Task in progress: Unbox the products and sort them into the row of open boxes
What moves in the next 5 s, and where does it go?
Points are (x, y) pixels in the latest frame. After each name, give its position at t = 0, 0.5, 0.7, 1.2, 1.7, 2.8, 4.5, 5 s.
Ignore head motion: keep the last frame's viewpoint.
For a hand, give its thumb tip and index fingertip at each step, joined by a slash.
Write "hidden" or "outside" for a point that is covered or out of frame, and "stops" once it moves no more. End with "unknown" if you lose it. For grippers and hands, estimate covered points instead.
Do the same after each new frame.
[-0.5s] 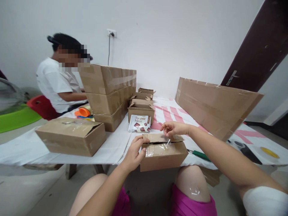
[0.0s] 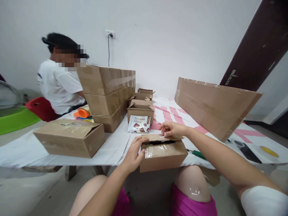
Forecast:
left hand: (145, 149)/(149, 140) (145, 149)/(148, 141) (145, 149)/(149, 140) (145, 148)/(149, 138) (145, 148)/(149, 138) (145, 150)/(148, 140) (157, 174)/(158, 168) (150, 168)/(141, 134)
right hand: (164, 137)/(160, 132) (165, 138)/(162, 139) (164, 144)/(162, 139) (168, 137)/(164, 138) (164, 139)/(164, 142) (162, 142)/(154, 135) (165, 147)/(161, 149) unknown

